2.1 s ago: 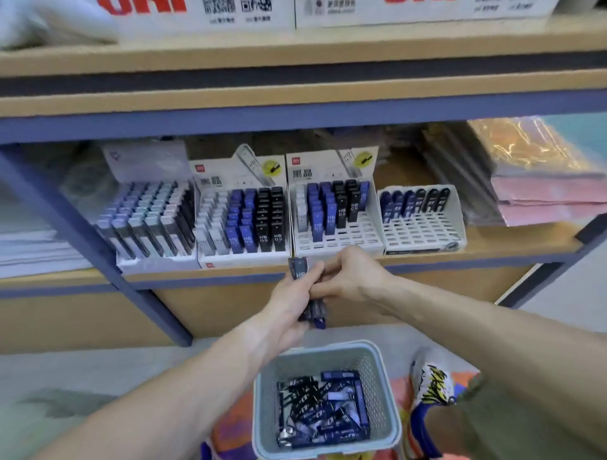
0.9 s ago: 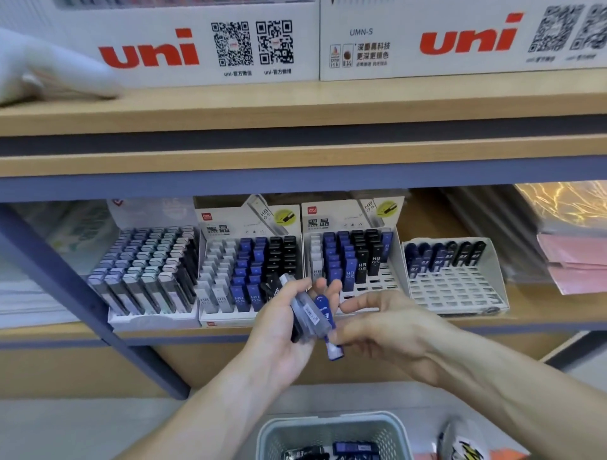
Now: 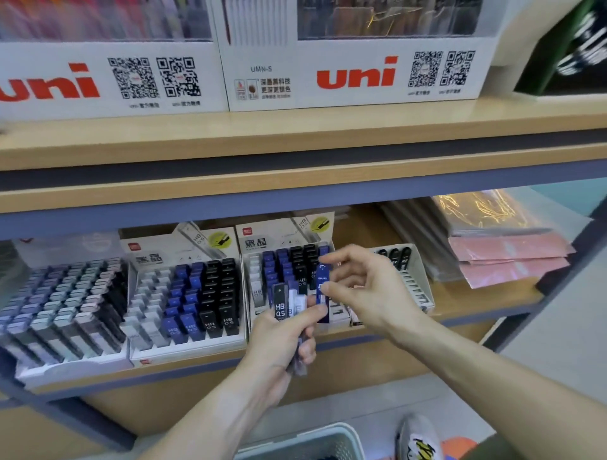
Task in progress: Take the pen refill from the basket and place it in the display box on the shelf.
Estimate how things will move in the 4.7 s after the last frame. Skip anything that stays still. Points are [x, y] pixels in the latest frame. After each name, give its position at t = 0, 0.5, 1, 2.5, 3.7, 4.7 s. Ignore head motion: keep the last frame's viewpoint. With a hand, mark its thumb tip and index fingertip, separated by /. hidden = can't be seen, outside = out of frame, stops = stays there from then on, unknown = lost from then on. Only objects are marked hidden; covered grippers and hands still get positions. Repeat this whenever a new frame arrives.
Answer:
bunch of mixed refill cases: [289, 318] [351, 295] [356, 302] [260, 358] [240, 357] [223, 363]
blue 2B refill case: [322, 292] [389, 264] [369, 270] [359, 274] stops
light gray HB refill case: hidden hidden hidden [277, 376] [270, 331] [252, 296]
left hand: [328, 309]/[318, 307] [373, 304]/[365, 309] [364, 304]/[360, 310] [282, 314]/[298, 337] [265, 318]/[269, 327] [249, 345]/[249, 349]
right hand: [323, 287]/[321, 262] [393, 258]/[390, 243] [374, 267]/[368, 255] [268, 355]/[276, 349] [275, 316]/[271, 297] [258, 292]/[251, 281]

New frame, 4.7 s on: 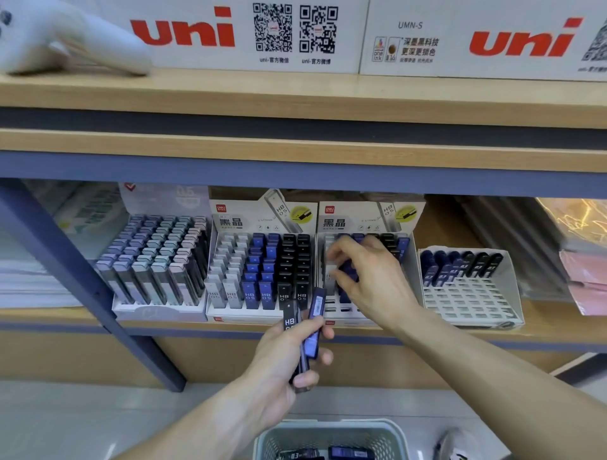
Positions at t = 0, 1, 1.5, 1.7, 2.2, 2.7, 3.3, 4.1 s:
bunch of mixed refill cases: [296, 337] [306, 314] [330, 337] [335, 337] [330, 337] [332, 333] [347, 336] [362, 327]
blue HB refill case: [315, 322] [360, 329] [386, 282] [376, 280] [369, 284] stops
black HB refill case: hidden hidden hidden hidden [347, 324] [358, 317] [382, 315] [399, 270]
black HB refill case: hidden hidden hidden hidden hidden [332, 331] [344, 334] [365, 321]
left hand: [324, 325]/[321, 329] [356, 317]/[345, 311] [351, 321]/[348, 325] [352, 323]/[345, 327] [347, 316]/[349, 318] [359, 312]/[360, 324] [376, 318]/[376, 326] [377, 303]/[390, 315]
right hand: [336, 273]/[331, 261] [365, 321]/[367, 304] [392, 273]/[399, 260] [384, 276]/[385, 264] [380, 283]/[370, 263] [377, 295]/[373, 280] [394, 293]/[396, 281] [407, 265]/[406, 257]

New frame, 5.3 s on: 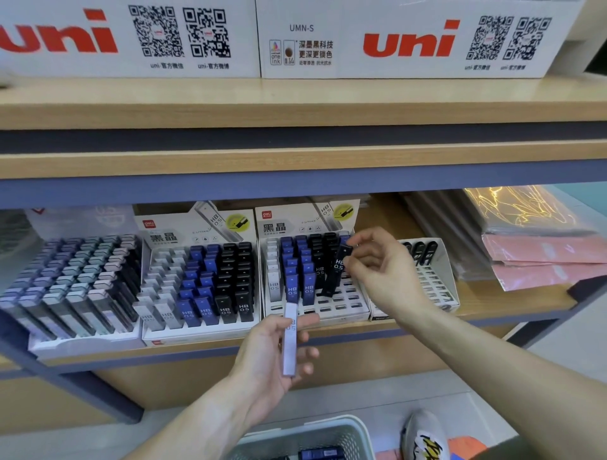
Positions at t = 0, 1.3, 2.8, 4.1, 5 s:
light gray HB refill case: [289, 339] [295, 305] [279, 292] [276, 286] [276, 286]
left hand: [291, 322]/[322, 324] [290, 324]/[284, 308] [276, 337]/[269, 305] outside/[303, 442] outside
right hand: [347, 260]/[350, 246] [296, 292]/[297, 279] [273, 307]/[272, 292] outside/[324, 451] outside

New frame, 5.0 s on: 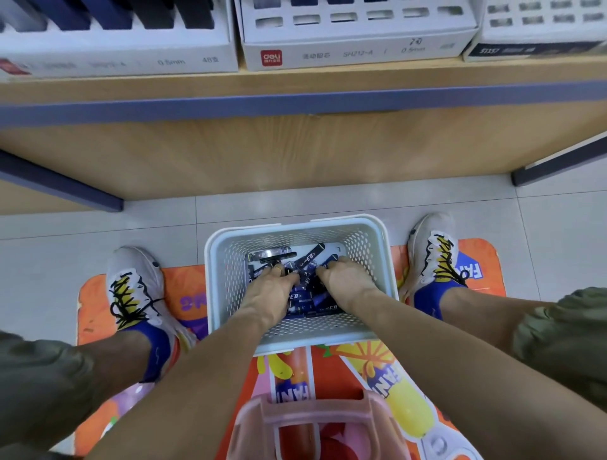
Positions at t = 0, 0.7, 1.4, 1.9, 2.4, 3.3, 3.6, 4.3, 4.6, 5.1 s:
black HB refill case: hidden hidden hidden hidden [354, 83] outside outside outside outside outside
blue HB refill case: hidden [308, 262] [297, 267] [286, 254] [270, 74] [301, 50] [324, 26] [331, 15] [347, 12] outside
black HB refill case: hidden [297, 274] [284, 271] [271, 257] [219, 66] [259, 18] outside outside outside [269, 15]
left hand: [277, 301]/[296, 278] [312, 299]/[316, 276] [285, 288]/[296, 279] [278, 273]/[279, 274] [259, 86]/[260, 77] [294, 25]/[336, 16] outside [340, 0]/outside outside [290, 22]/[343, 32]
right hand: [345, 283]/[325, 269] [304, 287]/[304, 281] [330, 310]/[323, 313] [317, 294]/[319, 307] [332, 46]/[337, 55] outside outside outside outside outside

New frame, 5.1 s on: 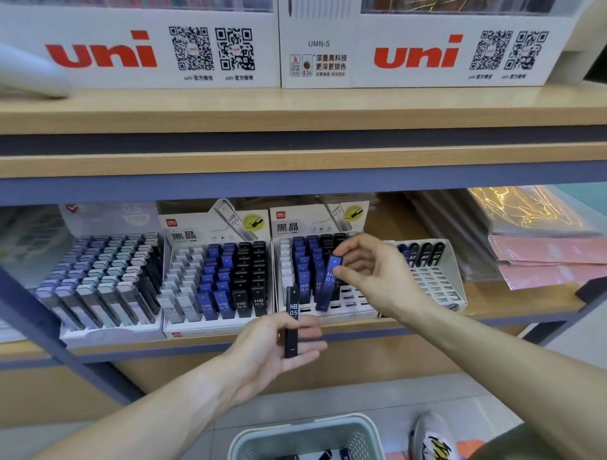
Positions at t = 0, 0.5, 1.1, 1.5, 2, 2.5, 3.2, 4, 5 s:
blue HB refill case: [328, 284] [313, 291] [306, 295] stops
black HB refill case: [291, 322] [290, 322] [293, 314] [320, 299] [356, 271] [352, 272] stops
left hand: [299, 325]/[318, 324] [294, 328]/[305, 323] [294, 330]/[290, 313] [320, 324]/[322, 309] [338, 334]/[338, 300] [342, 334]/[340, 290] [308, 430]/[317, 408] outside outside
right hand: [335, 270]/[338, 257] [320, 282]/[319, 271] [312, 288]/[305, 280] [321, 286]/[322, 267] [364, 267]/[364, 255] [360, 268]/[359, 257] [335, 420]/[333, 405] outside outside

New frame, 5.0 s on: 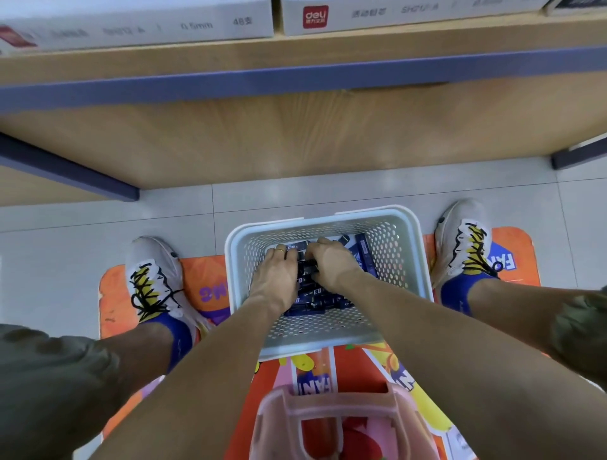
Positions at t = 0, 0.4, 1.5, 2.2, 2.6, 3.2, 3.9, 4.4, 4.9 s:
bunch of black 2B refill cases: [305, 268] [307, 271] [333, 265] [418, 188] [422, 142] [483, 16] hidden hidden hidden
black 2B refill case: hidden hidden hidden [355, 296] [358, 269] [405, 205] hidden hidden hidden
left hand: [290, 283]/[291, 255] [297, 281]/[299, 256] [323, 282]/[328, 273] [407, 207]/[412, 196] [408, 161]/[430, 165] [465, 49]/[533, 35] unknown
right hand: [320, 271]/[312, 255] [314, 272]/[308, 259] [334, 271]/[323, 257] [492, 156]/[422, 175] [474, 125]/[475, 40] [426, 276]/[365, 222] unknown

